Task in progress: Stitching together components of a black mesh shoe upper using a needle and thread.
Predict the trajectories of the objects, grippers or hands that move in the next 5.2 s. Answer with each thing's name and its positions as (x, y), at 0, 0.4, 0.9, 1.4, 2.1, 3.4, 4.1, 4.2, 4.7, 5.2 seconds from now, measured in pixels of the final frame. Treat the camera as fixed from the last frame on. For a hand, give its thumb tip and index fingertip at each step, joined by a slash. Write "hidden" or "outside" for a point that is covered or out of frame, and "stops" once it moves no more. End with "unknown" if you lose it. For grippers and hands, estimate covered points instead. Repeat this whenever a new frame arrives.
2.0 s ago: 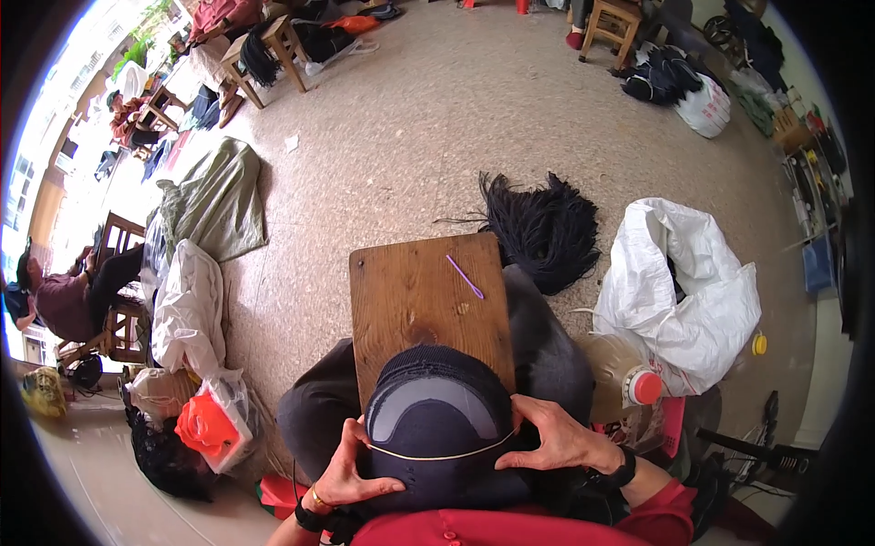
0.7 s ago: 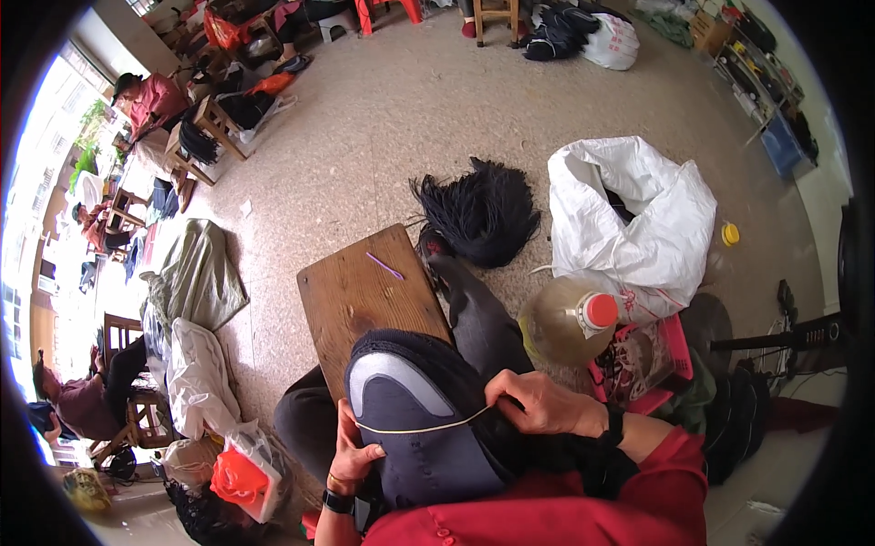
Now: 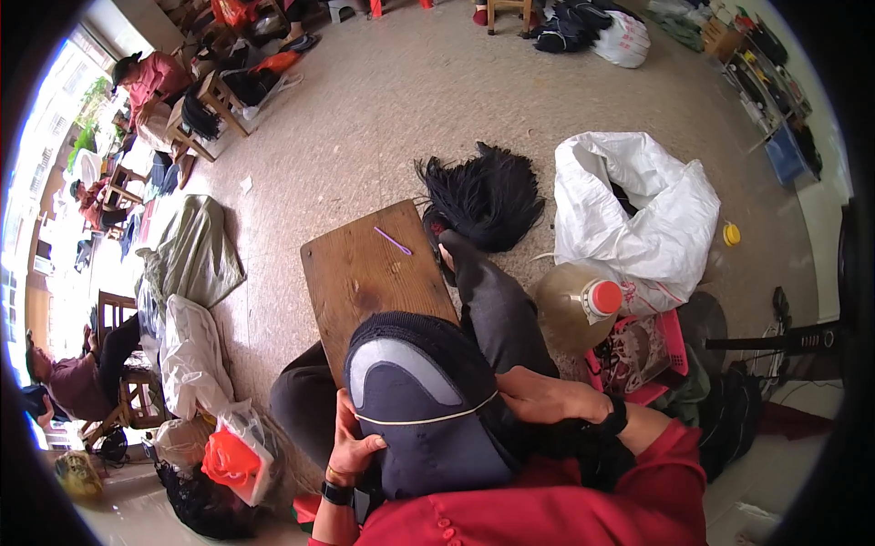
tied bundle of black shoe uppers: (427, 407) (432, 396) (434, 393) (433, 393) (433, 393) (425, 394) (439, 388) (440, 385) (529, 374) (520, 389)
left hand: (390, 441)/(358, 410) (392, 427)/(360, 414) (397, 418)/(361, 433) (404, 432)/(366, 438) (407, 432)/(365, 438) (418, 421)/(371, 428) (412, 425)/(379, 411) (415, 427)/(380, 403) (472, 476)/(456, 398) (491, 472)/(460, 434)
right hand: (493, 397)/(474, 387) (497, 406)/(508, 391) (496, 405)/(524, 394) (491, 419)/(523, 394) (494, 419)/(527, 407) (476, 434)/(494, 422) (481, 416)/(474, 365) (487, 405)/(481, 361) (590, 415)/(577, 391) (551, 410)/(533, 385)

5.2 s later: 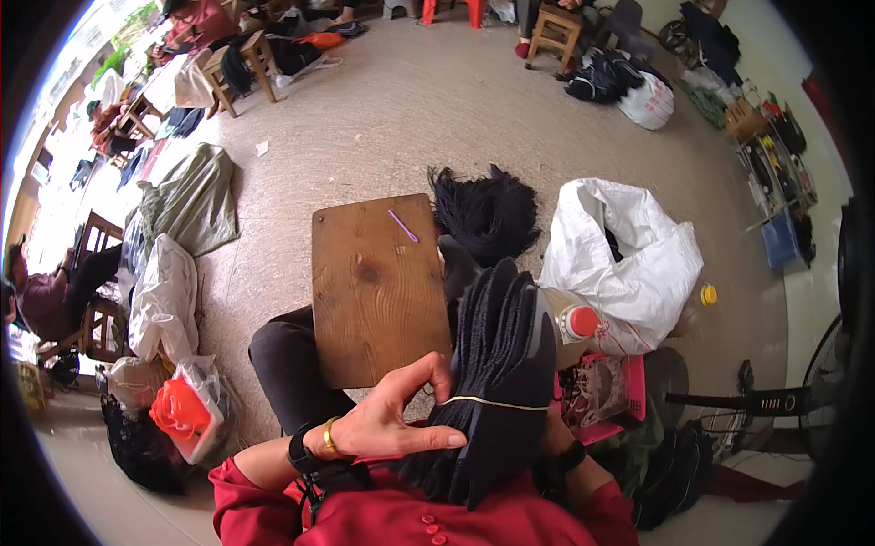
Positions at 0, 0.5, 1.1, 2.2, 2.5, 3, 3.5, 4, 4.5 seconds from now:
tied bundle of black shoe uppers: (495, 385) (464, 386) (496, 373) (539, 391) (537, 392) (532, 398) (553, 406) (599, 398) (650, 429)
left hand: (466, 444)/(442, 404) (443, 459)/(420, 386) (472, 415)/(446, 364) (519, 406)/(513, 363) (493, 399)/(514, 374) (495, 407)/(499, 374) (548, 425)/(543, 382) (573, 425)/(561, 393) (542, 412)/(531, 390)
right hand: (514, 418)/(501, 393) (511, 406)/(497, 384) (536, 407)/(512, 373) (569, 423)/(551, 394) (579, 421)/(562, 395) (575, 412)/(579, 392) (587, 419)/(584, 412) (653, 421)/(657, 405) (683, 449)/(685, 448)

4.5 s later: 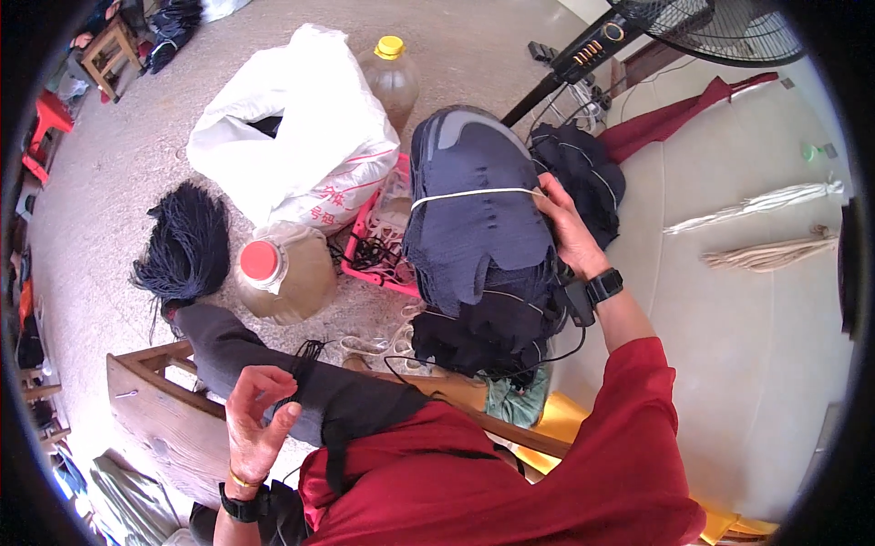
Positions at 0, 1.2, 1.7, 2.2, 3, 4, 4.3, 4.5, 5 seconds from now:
tied bundle of black shoe uppers: (479, 209) (584, 332) (556, 337) (553, 336) (553, 336) hidden hidden hidden hidden
left hand: (304, 406)/(283, 392) (276, 414)/(262, 411) (280, 425)/(261, 420) (280, 428)/(264, 421) (256, 419)/(247, 422) (238, 421)/(232, 432) (241, 423)/(235, 434) (244, 428)/(237, 439) (239, 426)/(230, 437)
right hand: (531, 194)/(533, 190) (607, 343)/(605, 351) (559, 360)/(559, 356) (553, 355)/(565, 343) (485, 274)/(484, 268) (295, 148)/(293, 150) (300, 151)/(295, 151) (288, 146)/(283, 140) (282, 155)/(285, 149)

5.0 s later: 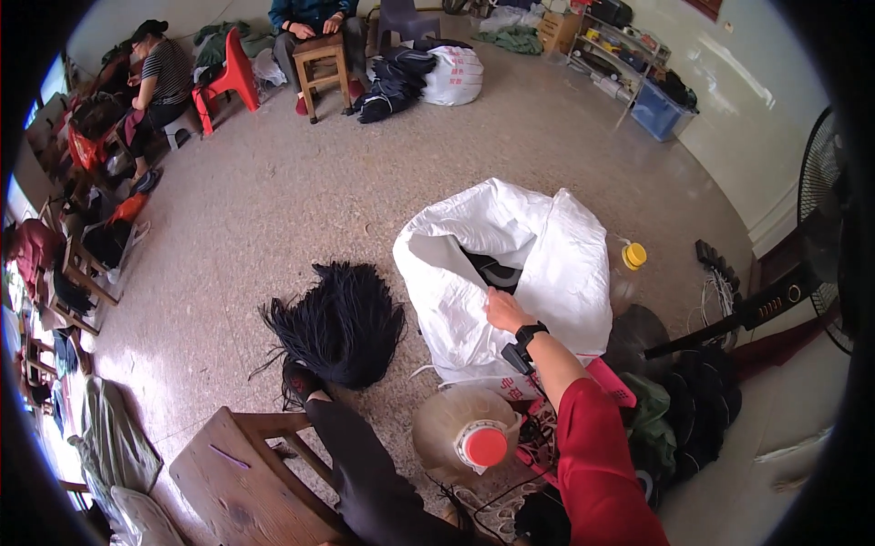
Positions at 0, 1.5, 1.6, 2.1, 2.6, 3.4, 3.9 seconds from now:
white woven sack: (503, 280) (487, 292) stops
tied bundle of black shoe uppers: hidden (503, 317) (503, 317) (503, 317) (509, 312) (505, 309) (515, 275)
right hand: (482, 303)/(485, 297) (493, 364)/(502, 350) (511, 358)/(529, 349) (495, 347)/(528, 321) (511, 340)/(530, 320) (527, 339)/(535, 334) (534, 299)/(539, 286)

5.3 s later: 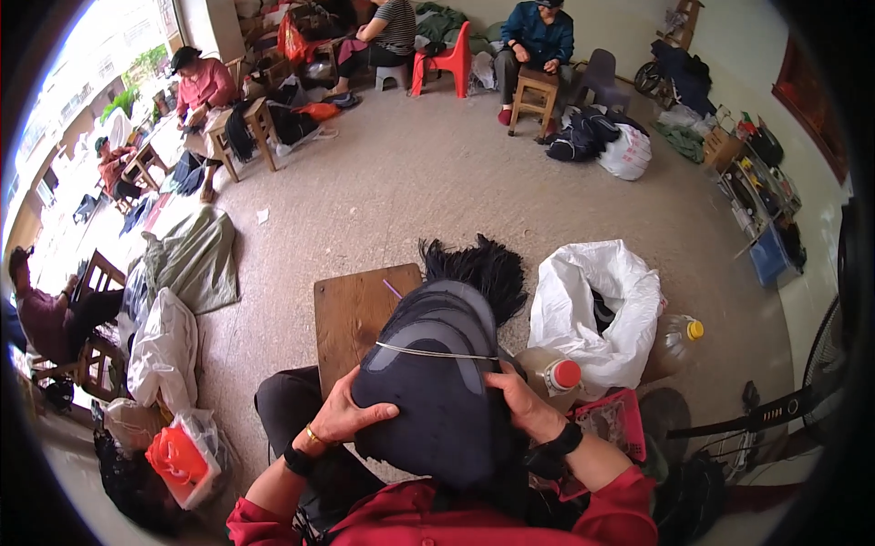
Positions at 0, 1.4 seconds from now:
tied bundle of black shoe uppers: (435, 382) (374, 381)
left hand: (398, 411)/(388, 363) (383, 401)/(371, 362)
right hand: (475, 372)/(463, 362) (449, 360)/(446, 336)

